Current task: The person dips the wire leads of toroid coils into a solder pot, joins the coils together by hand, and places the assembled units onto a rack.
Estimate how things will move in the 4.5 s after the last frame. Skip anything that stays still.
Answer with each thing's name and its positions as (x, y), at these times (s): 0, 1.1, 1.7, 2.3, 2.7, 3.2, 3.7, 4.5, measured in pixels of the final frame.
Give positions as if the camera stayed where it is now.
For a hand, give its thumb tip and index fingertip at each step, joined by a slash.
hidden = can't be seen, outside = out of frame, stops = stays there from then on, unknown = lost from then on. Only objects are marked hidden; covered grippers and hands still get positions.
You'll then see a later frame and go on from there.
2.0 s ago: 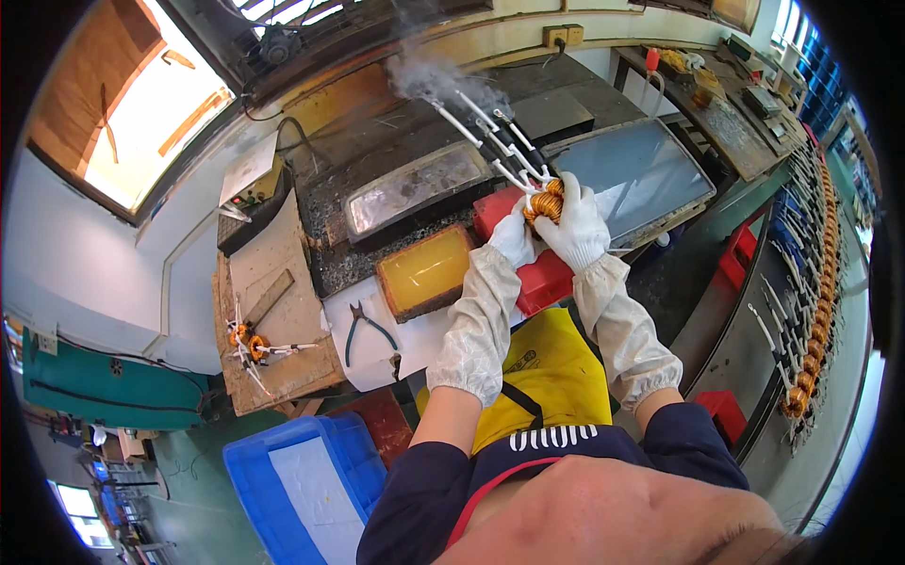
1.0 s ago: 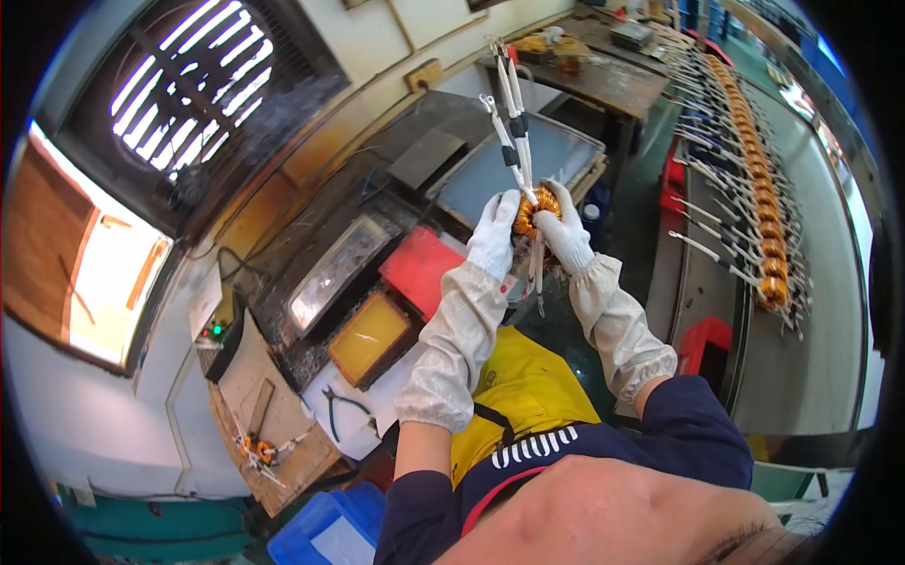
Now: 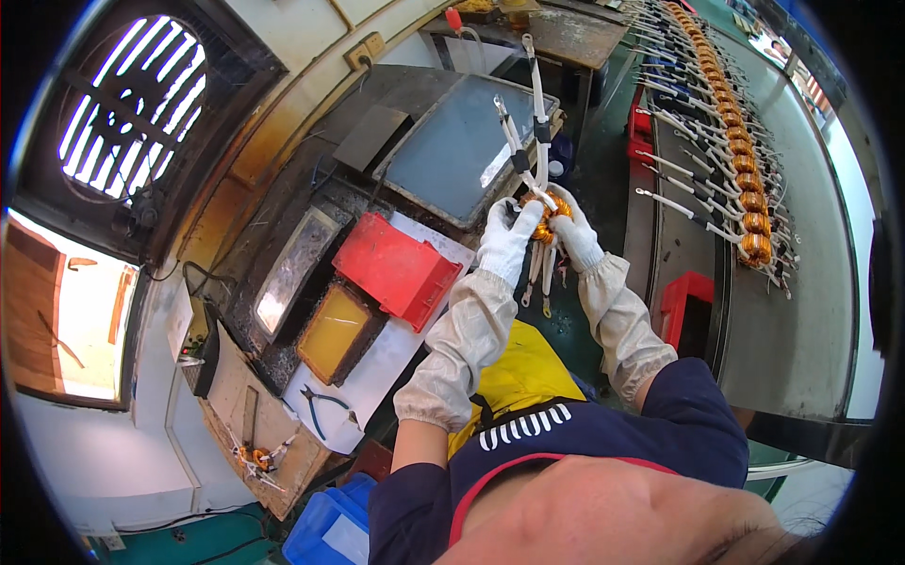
pair of copper toroid coils with white leads: (546, 216) (521, 209) (521, 215) (647, 236) (711, 320) (729, 308) (745, 285) (721, 227)
left hand: (534, 205)/(519, 204) (510, 214)/(530, 205) (505, 214)/(528, 208) (561, 270)/(591, 282) (550, 295)/(581, 305) (527, 299)/(560, 308) (529, 305)/(560, 313) (537, 317)/(564, 324)
right hand: (551, 223)/(545, 190) (517, 216)/(534, 182) (520, 227)/(533, 190) (652, 226)/(648, 187) (740, 282)/(729, 243) (752, 276)/(741, 243) (757, 251)/(767, 244) (778, 211)/(781, 187)

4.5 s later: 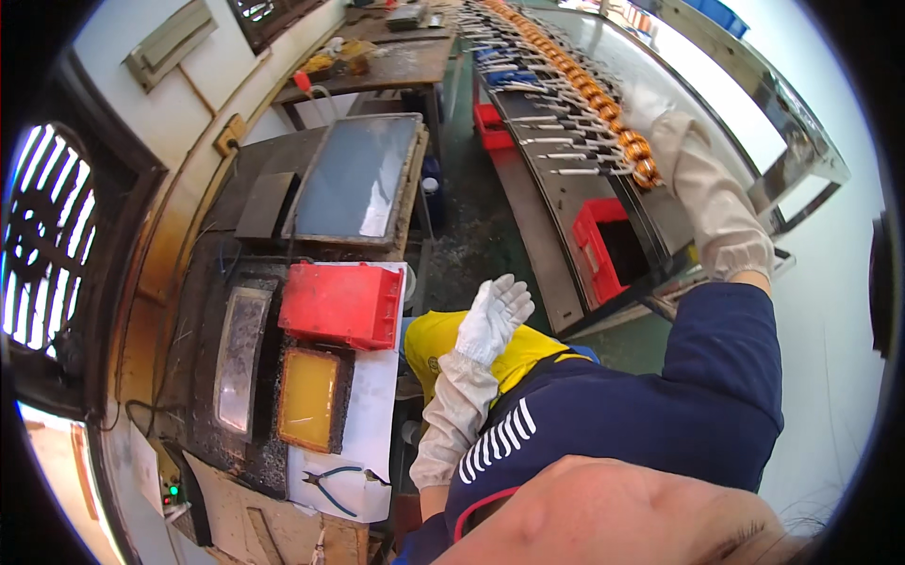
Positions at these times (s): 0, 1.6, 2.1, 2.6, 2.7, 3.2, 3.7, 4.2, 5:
copper toroid coil with white leads: outside outside outside outside outside outside outside outside (333, 289)
steel shelf cart with rows of coils: (594, 92) hidden hidden (508, 58) stops
left hand: (486, 283)/(511, 280) (492, 298)/(513, 295) (460, 284)/(481, 277) (329, 464)/(337, 448) (312, 499)/(319, 482) outside outside outside (345, 295)/(317, 282)

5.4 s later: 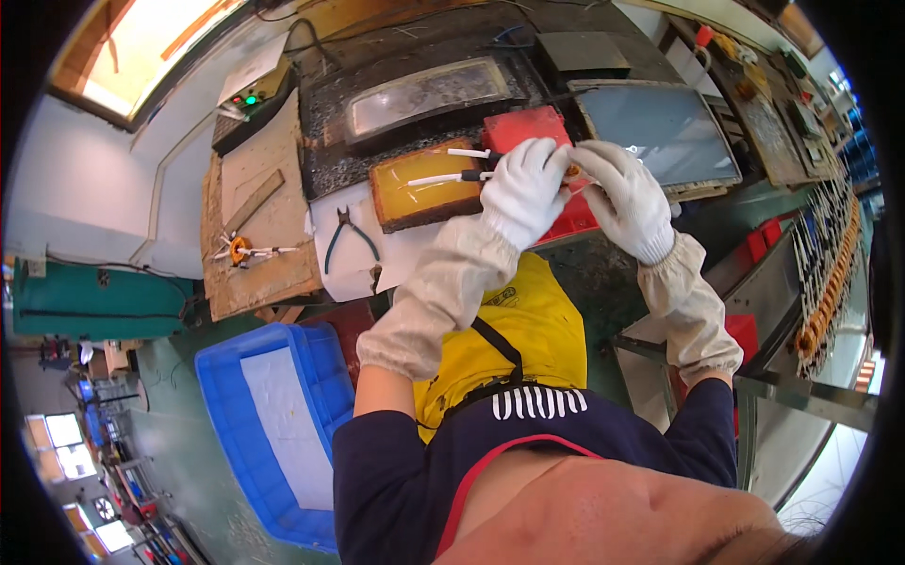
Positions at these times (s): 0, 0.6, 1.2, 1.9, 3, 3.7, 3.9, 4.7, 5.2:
copper toroid coil with white leads: (571, 169) (546, 163) (546, 156) (558, 160) (556, 162) (549, 172) (547, 171) (543, 162) (546, 160)
copper toroid coil with white leads: (239, 250) (239, 250) (239, 250) (239, 250) (173, 221) (407, 95) (507, 115) (533, 138) (530, 139)
left hand: (565, 194)/(570, 158) (481, 189)/(499, 165) (404, 219)/(407, 203) (269, 220)/(261, 219) (188, 235)/(197, 229) (410, 137)/(405, 135) (488, 152)/(478, 147) (520, 165)/(515, 147) (437, 171)/(447, 157)
right hand: (597, 193)/(583, 156) (564, 174)/(545, 148) (564, 166)/(543, 142) (581, 164)/(549, 139) (577, 168)/(550, 140) (568, 183)/(557, 149) (563, 183)/(555, 146) (544, 174)/(531, 124) (552, 172)/(531, 123)

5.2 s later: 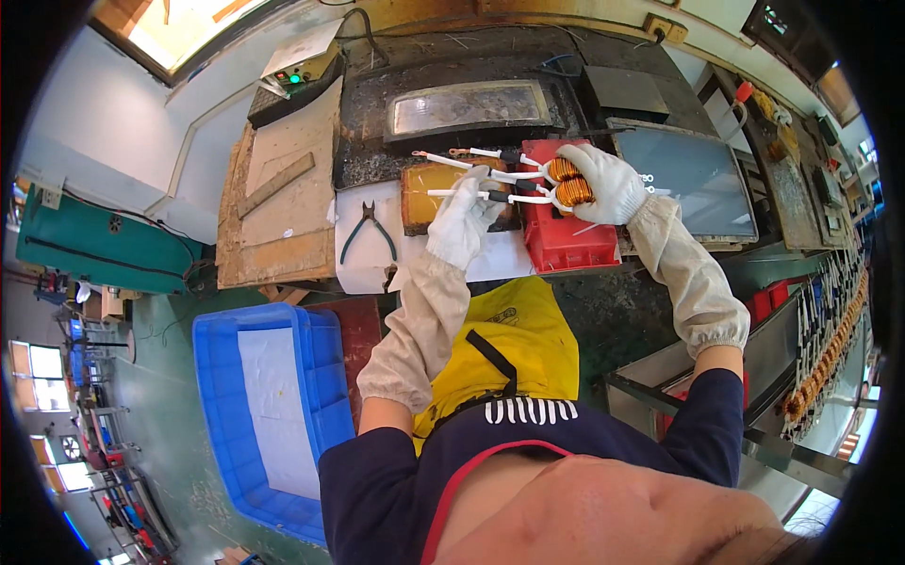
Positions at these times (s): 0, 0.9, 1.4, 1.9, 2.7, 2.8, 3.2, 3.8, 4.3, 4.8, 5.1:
copper toroid coil with white leads: (574, 192) (570, 190) (571, 191) (569, 192) (576, 188) (575, 188) (566, 188) (555, 188) (563, 188) (568, 178) (560, 163)
copper toroid coil with white leads: (563, 169) (560, 169) (560, 170) (560, 170) (564, 167) (563, 168) (557, 167) (550, 170) (554, 169) (565, 160) (561, 148)
left hand: (467, 184)/(479, 172) (464, 154)/(480, 146) (473, 207)/(466, 170) (508, 236)/(507, 202) (546, 185)/(545, 178) (546, 186)/(543, 178) (542, 187)/(539, 179) (536, 192)/(536, 180) (539, 188)/(538, 178) (547, 165)/(544, 163) (543, 151)/(543, 146)
right hand: (578, 204)/(566, 153) (577, 204)/(563, 155) (576, 205)/(562, 155) (577, 206)/(564, 156) (579, 203)/(565, 150) (577, 203)/(563, 149) (569, 200)/(553, 150) (559, 199)/(547, 155) (568, 198)/(547, 149) (566, 190)/(570, 141) (556, 174)/(571, 133)

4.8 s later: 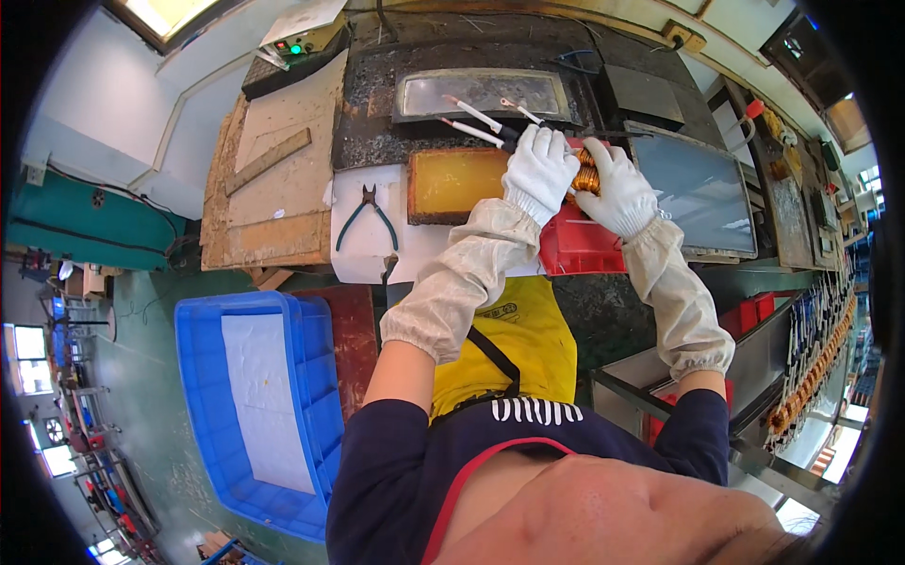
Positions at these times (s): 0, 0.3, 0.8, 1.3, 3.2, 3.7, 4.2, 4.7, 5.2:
copper toroid coil with white leads: (585, 179) (579, 162) (593, 151) (580, 131) (547, 122) stops
copper toroid coil with white leads: (583, 160) (580, 147) (596, 136) (584, 119) (553, 114) stops
left hand: (565, 163)/(563, 161) (562, 149)/(562, 143) (547, 161)/(536, 135) (560, 132)/(588, 127) (555, 125)/(584, 117) stops
right hand: (583, 191)/(592, 142) (573, 173)/(593, 134) (586, 160)/(606, 124) (572, 141)/(593, 107) (553, 123)/(569, 105) stops

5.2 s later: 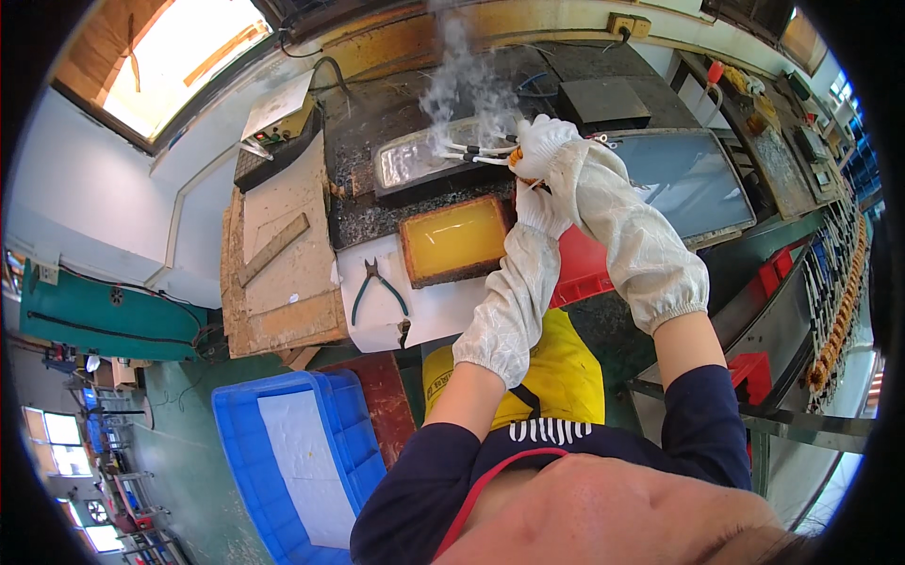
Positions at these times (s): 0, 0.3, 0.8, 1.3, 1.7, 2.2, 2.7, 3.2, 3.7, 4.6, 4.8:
copper toroid coil with white leads: (516, 158) (513, 159) (515, 159) (514, 159) (524, 158) (556, 171) (618, 194) (686, 232) (702, 289) (801, 319) (816, 359)
copper toroid coil with white leads: (519, 150) (516, 150) (518, 151) (517, 150) (527, 151) (550, 175) (584, 205) (576, 204) (580, 206) (576, 203) (573, 201)
left hand: (520, 163)/(547, 148) (520, 162)/(544, 147) (520, 162)/(545, 148) (519, 162)/(544, 148) (526, 163)/(553, 149) (546, 169)/(577, 163) (576, 177)/(598, 185) (566, 178)/(596, 191) (568, 181)/(599, 195) (567, 173)/(596, 190) (565, 172)/(594, 188)

